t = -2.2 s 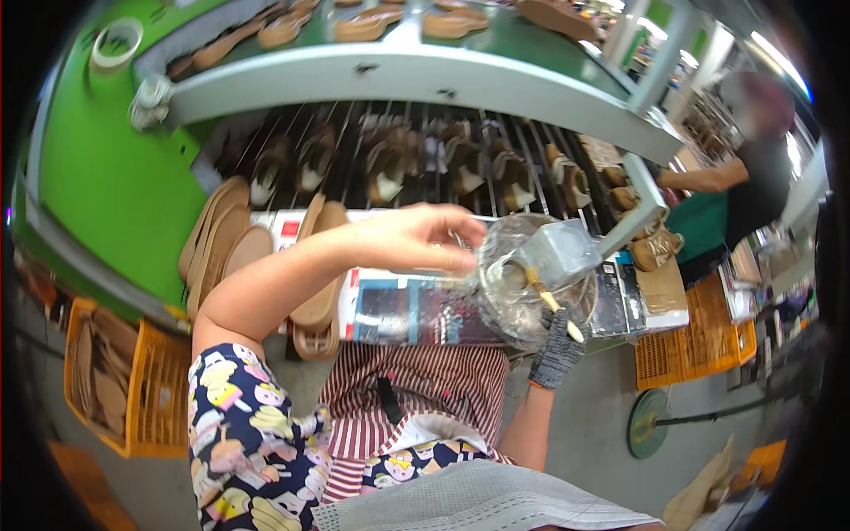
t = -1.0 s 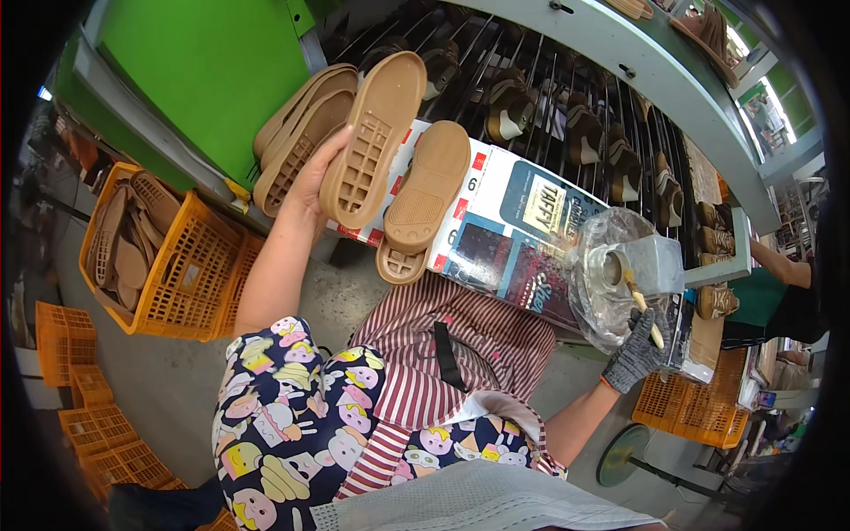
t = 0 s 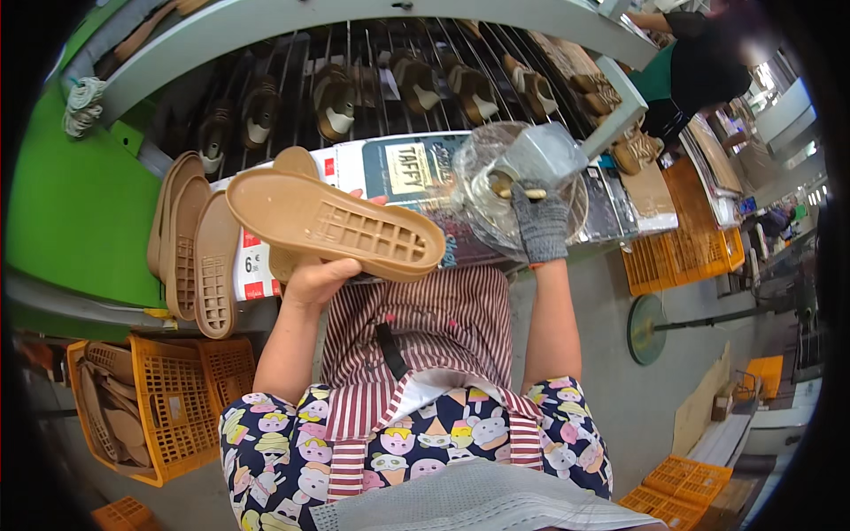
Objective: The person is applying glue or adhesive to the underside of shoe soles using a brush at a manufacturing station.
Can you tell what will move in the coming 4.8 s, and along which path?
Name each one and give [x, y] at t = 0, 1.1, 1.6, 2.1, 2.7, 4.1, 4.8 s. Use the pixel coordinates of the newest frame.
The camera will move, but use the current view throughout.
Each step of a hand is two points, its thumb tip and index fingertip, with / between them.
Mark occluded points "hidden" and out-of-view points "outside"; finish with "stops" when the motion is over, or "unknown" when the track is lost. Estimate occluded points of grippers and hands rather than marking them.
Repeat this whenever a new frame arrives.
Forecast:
tan rubber shoe sole: [332, 223] [376, 254] [375, 259] [379, 250] [375, 247] [396, 222] [428, 237]
glue brush with pale handle: [521, 192] [487, 220] [429, 264] [391, 293] [371, 309] [529, 193] [517, 185]
left hand: [356, 262]/[359, 190] [440, 249]/[434, 205] [412, 220]/[408, 187] [429, 208]/[411, 179] [441, 237]/[431, 201] [356, 219]/[412, 217] [378, 225]/[434, 231]
right hand: [514, 189]/[518, 187] [491, 227]/[498, 211] [425, 275]/[432, 254] [382, 313]/[387, 287] [369, 333]/[359, 304] [521, 190]/[525, 188] [529, 186]/[529, 176]

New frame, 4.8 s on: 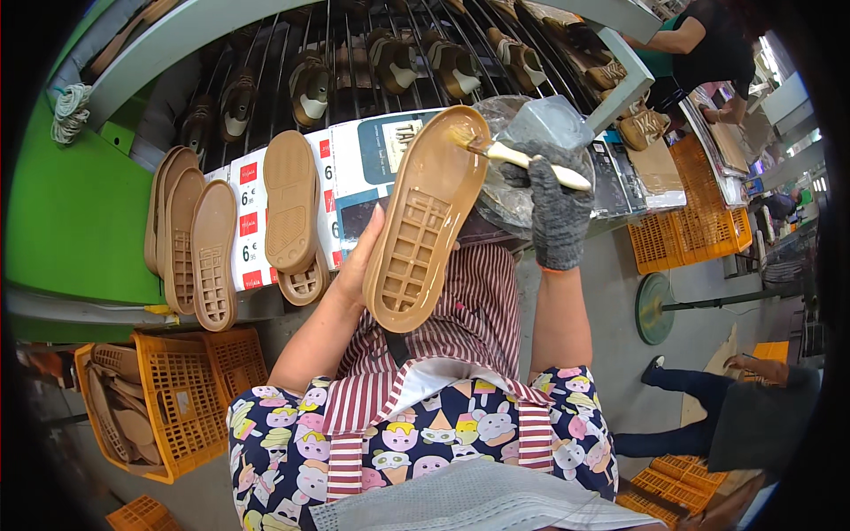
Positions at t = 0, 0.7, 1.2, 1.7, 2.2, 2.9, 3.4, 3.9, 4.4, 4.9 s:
tan rubber shoe sole: [425, 216] [415, 195] [407, 202] [410, 233] [411, 233] [385, 181] [377, 178] [376, 177] [361, 172] [291, 210]
glue brush with pale handle: [521, 159] [451, 227] [443, 262] [448, 240] [513, 163] [490, 226] [474, 249] [458, 258] [471, 263] [497, 244]
left hand: [374, 205]/[434, 209] [368, 184]/[422, 182] [365, 178]/[421, 179] [367, 207]/[410, 208] [357, 216]/[405, 216] [354, 186]/[395, 181] [356, 183]/[380, 167] [352, 183]/[374, 161] [344, 196]/[355, 160] [385, 260]/[363, 176]
right hand: [534, 160]/[533, 149] [450, 234]/[451, 214] [449, 272]/[438, 248] [469, 239]/[457, 225] [519, 168]/[515, 153] [500, 236]/[499, 217] [472, 266]/[471, 244] [451, 275]/[451, 249] [465, 269]/[466, 248] [498, 249]/[499, 234]

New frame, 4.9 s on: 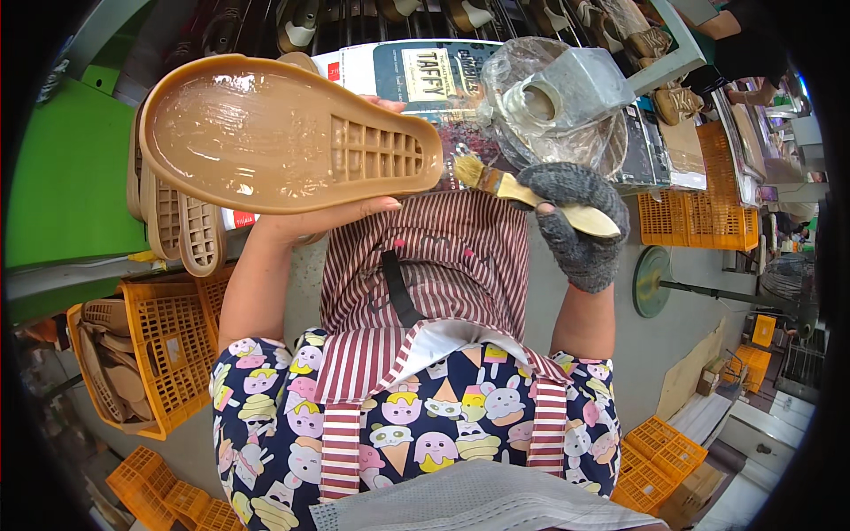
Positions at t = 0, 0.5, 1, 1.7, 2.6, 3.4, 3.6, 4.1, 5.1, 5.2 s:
tan rubber shoe sole: [290, 138] [293, 190] [329, 229] [378, 138] [374, 188] [372, 199] [378, 201] [383, 188] [404, 183] [406, 182]
glue brush with pale handle: [534, 198] [523, 185] [520, 171] [576, 171] [532, 144] [523, 150] [524, 154] [538, 172] [525, 125] [521, 129]
left hand: [399, 201]/[381, 101] [396, 219]/[384, 118] [424, 221]/[400, 139] [345, 157]/[384, 115] [314, 141]/[400, 152] [313, 145]/[385, 162] [316, 155]/[383, 170] [322, 157]/[374, 162] [341, 167]/[407, 166] [342, 168]/[407, 166]
right hand: [534, 203]/[538, 186] [519, 186]/[525, 167] [517, 167]/[521, 160] [614, 191]/[607, 163] [531, 159]/[527, 135] [505, 174]/[512, 138] [506, 175]/[517, 143] [532, 163]/[536, 154] [523, 122]/[524, 114] [515, 125]/[516, 117]

